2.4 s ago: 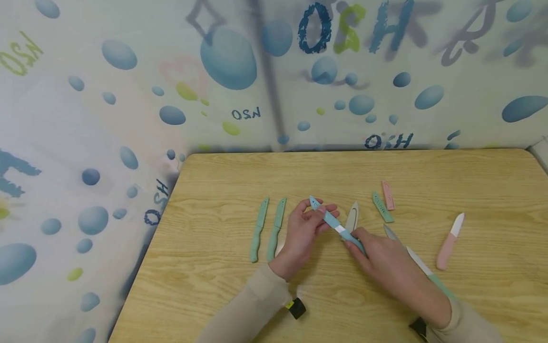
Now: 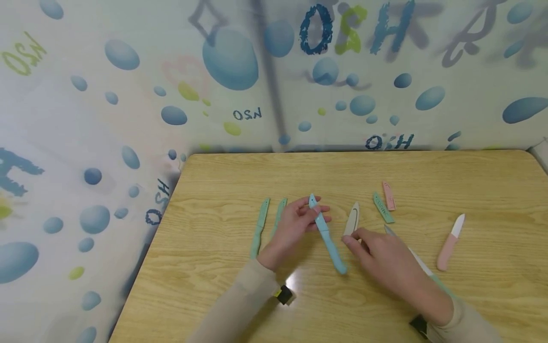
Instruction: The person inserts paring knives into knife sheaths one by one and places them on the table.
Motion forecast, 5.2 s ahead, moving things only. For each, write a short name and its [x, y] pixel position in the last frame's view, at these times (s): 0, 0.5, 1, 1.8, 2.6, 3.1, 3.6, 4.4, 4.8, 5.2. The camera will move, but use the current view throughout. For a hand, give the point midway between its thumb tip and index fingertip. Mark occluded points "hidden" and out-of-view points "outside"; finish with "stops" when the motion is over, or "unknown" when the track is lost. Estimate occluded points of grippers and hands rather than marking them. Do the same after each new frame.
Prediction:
blue paring knife: [327, 239] [307, 235] [300, 234] [298, 238] stops
blue knife sheath: [318, 213] [305, 210] [300, 211] [300, 218] [301, 216] [302, 215] [302, 215] [302, 215] hidden hidden
beige knife sheath: [352, 221] [352, 221] [352, 221] [352, 221] [352, 221] [352, 221] [353, 230] [346, 211] [337, 205] [333, 208]
beige-handled steel knife: [410, 259] [410, 259] [410, 259] [410, 259] [410, 259] [410, 259] [410, 259] [410, 259] [419, 277] [411, 277]
left hand: [316, 203] [305, 201] [298, 199] [299, 209] [330, 209] [355, 211] [352, 216] [345, 206] [336, 196] [332, 199]
right hand: [342, 242] [350, 240] [354, 241] [359, 241] [390, 231] [409, 227] [411, 228] [405, 261] [411, 280] [407, 281]

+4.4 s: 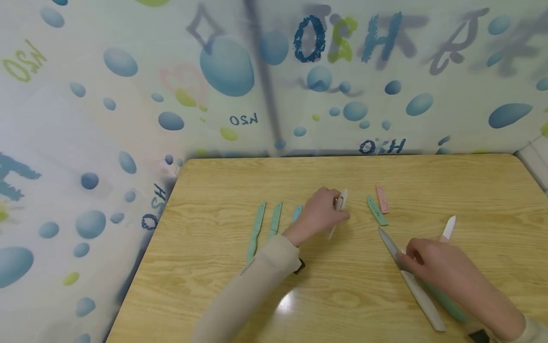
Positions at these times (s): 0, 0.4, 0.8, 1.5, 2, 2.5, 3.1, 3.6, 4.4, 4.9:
beige knife sheath: [339, 212] [331, 206] [327, 209] [318, 209] [311, 208] [305, 209] [300, 210] [300, 211] [303, 214] [304, 214]
beige-handled steel knife: [406, 272] [406, 271] [400, 271] [381, 257] [383, 257] [384, 246] [383, 244] [378, 246] stops
left hand: [339, 209] [330, 199] [327, 201] [317, 200] [312, 198] [304, 199] [297, 201] [296, 202] [300, 204] [300, 204]
right hand: [398, 262] [404, 280] [400, 282] [378, 264] [384, 266] [386, 253] [382, 252] [375, 253] stops

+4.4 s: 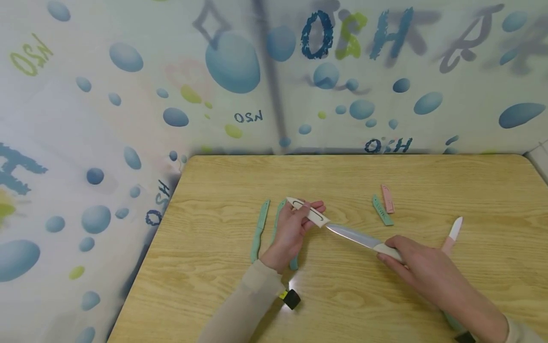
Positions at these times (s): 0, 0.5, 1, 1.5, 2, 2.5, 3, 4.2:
beige knife sheath: [308, 212] [309, 213] [314, 216] [314, 214] [318, 215] [324, 216] [326, 217] [329, 220]
beige-handled steel knife: [379, 247] [379, 247] [376, 248] [371, 249] [369, 247] [365, 246] [362, 244] [358, 242]
left hand: [304, 203] [305, 203] [309, 205] [307, 204] [312, 205] [319, 208] [320, 208] [324, 211]
right hand: [378, 253] [379, 254] [377, 256] [371, 258] [367, 255] [364, 254] [361, 251] [355, 249]

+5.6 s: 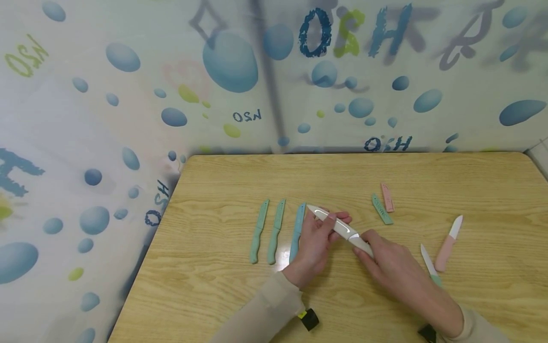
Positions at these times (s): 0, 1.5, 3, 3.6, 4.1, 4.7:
beige-handled steel knife: [356, 240] [335, 243] [321, 249] [324, 258] stops
green knife sheath: [381, 209] [381, 209] [381, 209] [381, 209] [382, 210] [369, 218]
left hand: [328, 213] [323, 204] [318, 216] [321, 202] [315, 204] [320, 207]
right hand: [353, 246] [359, 247] [366, 245] [385, 222] [387, 221] [372, 231]

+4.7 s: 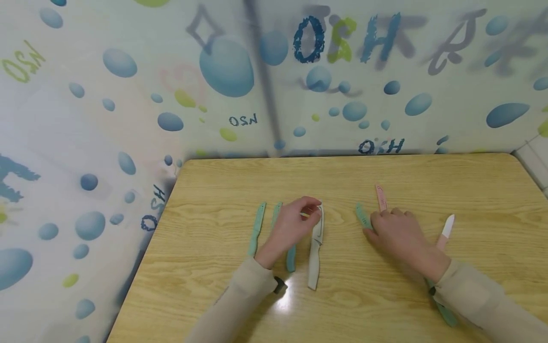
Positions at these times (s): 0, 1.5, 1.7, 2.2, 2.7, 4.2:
green knife sheath: [364, 218] [361, 213] [357, 205] [348, 205] [333, 202] [311, 208]
green-handled white-blade knife: [431, 280] [431, 280] [431, 280] [431, 280] [430, 280] [396, 260]
left hand: [316, 208] [351, 215] [349, 215] [347, 199] [333, 197] [310, 201]
right hand: [367, 231] [407, 232] [410, 236] [420, 263] [425, 282] [391, 262]

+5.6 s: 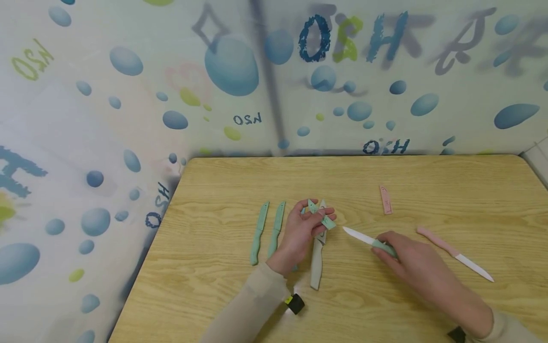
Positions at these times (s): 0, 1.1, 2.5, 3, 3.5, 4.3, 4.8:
green knife sheath: [321, 214] [325, 217] [325, 219] [328, 220] [328, 220] [332, 222] [330, 217]
green-handled white-blade knife: [378, 244] [368, 243] [364, 242] [363, 241] [360, 240] [358, 239] [357, 235]
left hand: [316, 205] [319, 208] [320, 212] [322, 212] [322, 212] [326, 214] [325, 209]
right hand: [370, 248] [360, 246] [358, 245] [356, 244] stops

